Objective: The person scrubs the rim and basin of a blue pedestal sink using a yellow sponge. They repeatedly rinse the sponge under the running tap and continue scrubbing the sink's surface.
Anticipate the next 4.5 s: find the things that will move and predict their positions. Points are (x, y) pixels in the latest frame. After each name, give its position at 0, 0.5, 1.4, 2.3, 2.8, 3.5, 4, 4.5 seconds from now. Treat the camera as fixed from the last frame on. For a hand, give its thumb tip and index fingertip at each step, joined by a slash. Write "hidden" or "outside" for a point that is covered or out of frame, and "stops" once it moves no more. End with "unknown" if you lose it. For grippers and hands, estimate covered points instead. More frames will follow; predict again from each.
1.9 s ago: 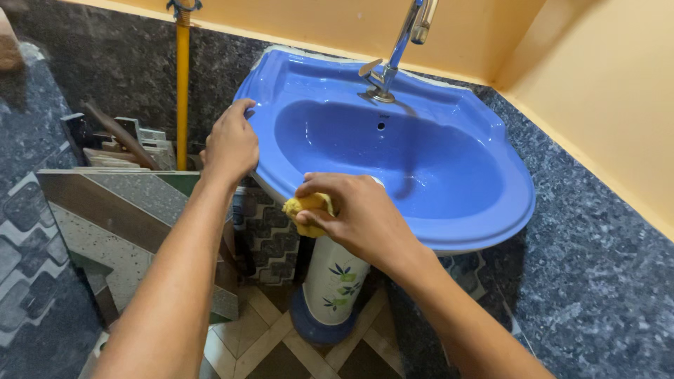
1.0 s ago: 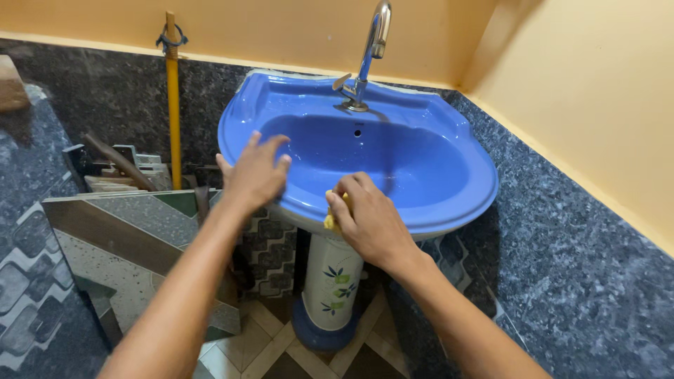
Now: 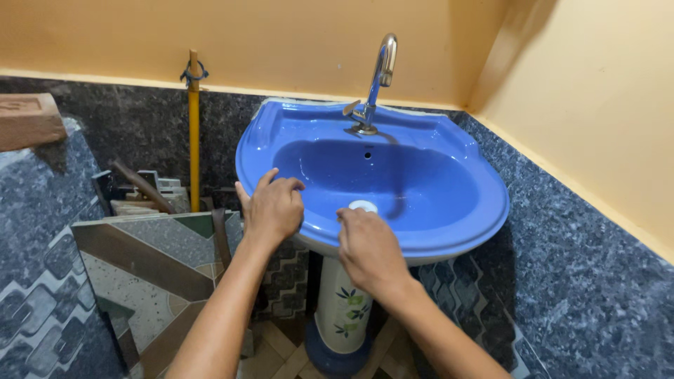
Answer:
yellow sponge: hidden hidden hidden (344, 222) (380, 219) (372, 163) (372, 145) (376, 150)
left hand: (293, 191)/(300, 189) (292, 193)/(300, 192) (292, 191)/(300, 193) (292, 192)/(301, 194) (289, 193)/(298, 193) (279, 191)/(294, 190) (316, 134)/(314, 134) (357, 108)/(346, 115)
right hand: (345, 230)/(340, 213) (347, 231)/(345, 221) (339, 230)/(338, 216) (346, 232)/(345, 216) (377, 219)/(378, 186) (380, 146)/(370, 150) (389, 125)/(371, 129) (395, 130)/(379, 134)

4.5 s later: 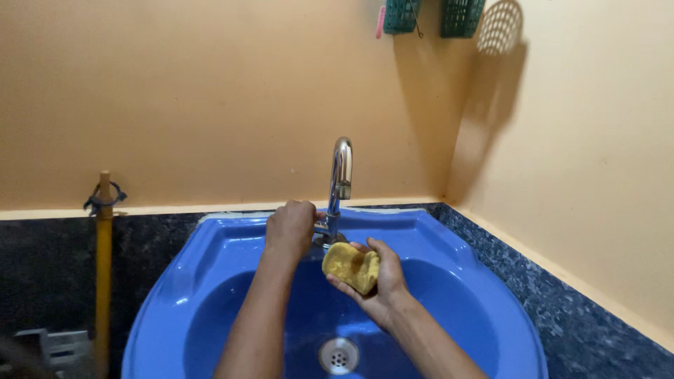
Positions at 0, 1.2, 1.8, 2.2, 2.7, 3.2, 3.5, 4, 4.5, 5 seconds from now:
yellow sponge: (351, 266) (341, 280) (324, 283) (324, 276) (337, 287) (346, 319) (353, 302) (335, 277) (340, 290) (336, 285)
left hand: (322, 214)/(310, 222) (340, 269)/(333, 267) (315, 275)/(311, 255) (314, 283)/(313, 255) (328, 293)/(332, 268) (343, 290)/(348, 281) (348, 274)/(345, 264) (318, 231)/(313, 228) (332, 242)/(318, 205) (325, 227)/(322, 207)
right hand: (371, 240)/(351, 245) (346, 258)/(333, 261) (320, 285)/(316, 276) (325, 288)/(326, 283) (332, 301)/(339, 289) (356, 304)/(338, 296) (353, 287)/(339, 279) (342, 257)/(337, 281) (340, 256)/(326, 273) (341, 269)/(323, 271)

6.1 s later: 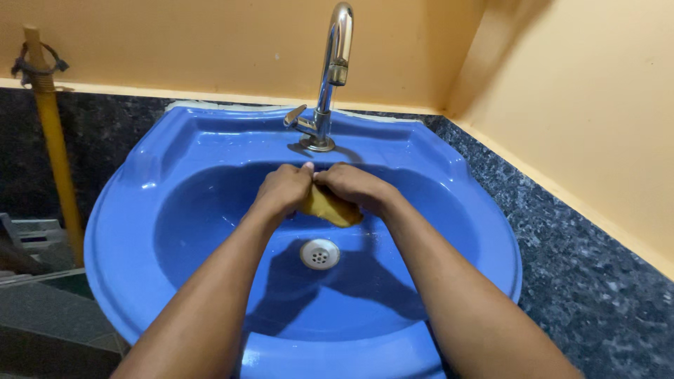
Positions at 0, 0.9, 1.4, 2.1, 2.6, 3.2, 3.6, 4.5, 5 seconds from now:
yellow sponge: (330, 206) (323, 205) (321, 204) (318, 202) (333, 181) (342, 183) (337, 180) (335, 178) (328, 186)
left hand: (308, 162)/(304, 186) (315, 174)/(300, 186) (314, 171)/(303, 181) (304, 155)/(289, 167) (320, 153)/(324, 178) (327, 141)/(335, 166) (323, 133)/(322, 140) (322, 136)/(328, 141) (305, 135)/(312, 161)
right hand: (316, 177)/(324, 199) (319, 179)/(338, 189) (314, 175)/(332, 189) (303, 163)/(306, 193) (322, 177)/(329, 186) (327, 144)/(316, 157) (321, 136)/(306, 147) (317, 139)/(315, 160) (320, 146)/(300, 178)

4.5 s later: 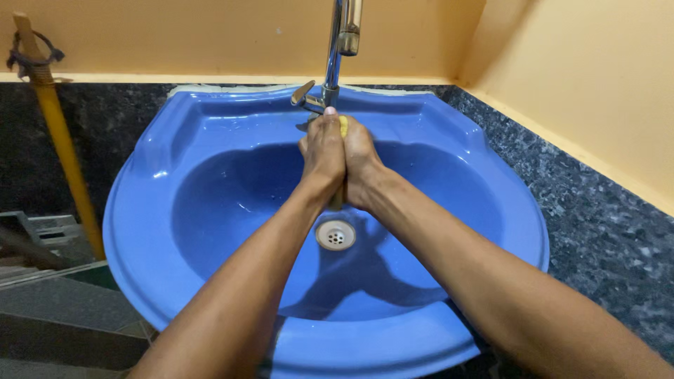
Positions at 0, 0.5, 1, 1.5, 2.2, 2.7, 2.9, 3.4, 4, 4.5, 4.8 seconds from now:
yellow sponge: (342, 158) (336, 166) (319, 161) (324, 167) (326, 160) (327, 173) (325, 170) (305, 175) (268, 302) (289, 350) (320, 320)
left hand: (328, 114)/(334, 120) (310, 113)/(318, 141) (310, 138)/(307, 152) (308, 136)/(316, 151) (315, 143)/(307, 141) (312, 157)/(308, 140) (303, 151)/(292, 127) (228, 194)/(239, 175) (230, 197)/(239, 194) (247, 239)/(259, 235) (249, 241)/(261, 238)
right hand: (323, 116)/(321, 138) (327, 124)/(307, 158) (311, 154)/(325, 176) (311, 141)/(325, 174) (317, 152)/(326, 177) (320, 164)/(313, 161) (319, 158)/(306, 151) (300, 168)/(286, 164) (284, 310)/(249, 287) outside/(284, 339) (328, 312)/(336, 305)

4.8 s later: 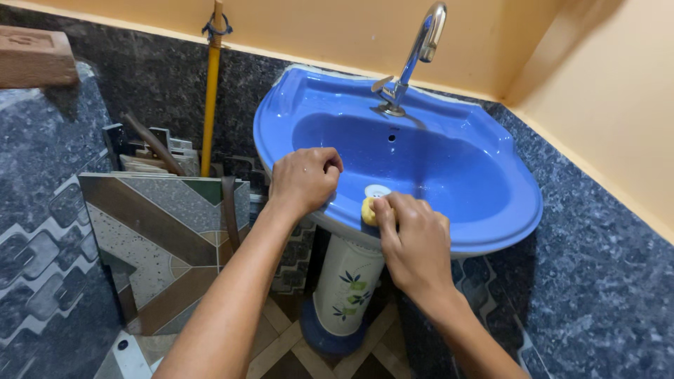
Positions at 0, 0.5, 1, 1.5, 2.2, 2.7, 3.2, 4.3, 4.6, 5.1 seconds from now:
yellow sponge: (372, 212) (364, 216) (400, 223) (365, 212) (349, 202) (436, 223) (378, 214) (421, 224) (361, 209) (441, 228)
right hand: (380, 202)/(382, 210) (372, 211)/(366, 201) (407, 217)/(399, 212) (374, 208)/(369, 203) (360, 201)/(357, 200) (448, 216)/(434, 216) (389, 210)/(382, 205) (430, 219)/(424, 218) (367, 207)/(368, 207) (452, 220)/(442, 220)

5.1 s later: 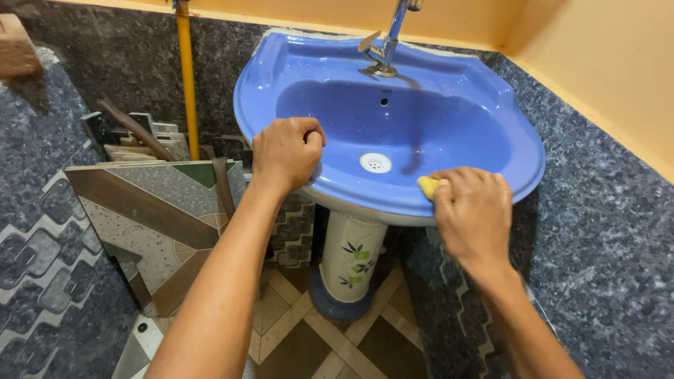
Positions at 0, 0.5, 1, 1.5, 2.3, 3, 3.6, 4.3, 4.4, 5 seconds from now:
yellow sponge: (430, 187) (354, 176) (370, 184) (355, 180) (388, 198) (329, 183) (383, 198) (400, 191) (426, 191) (408, 185)
right hand: (441, 179)/(431, 179) (360, 169)/(367, 179) (381, 177)/(376, 174) (364, 177)/(363, 169) (399, 203)/(390, 177) (332, 188)/(329, 160) (392, 207)/(382, 182) (392, 199)/(385, 180) (426, 198)/(416, 180) (364, 199)/(366, 175)

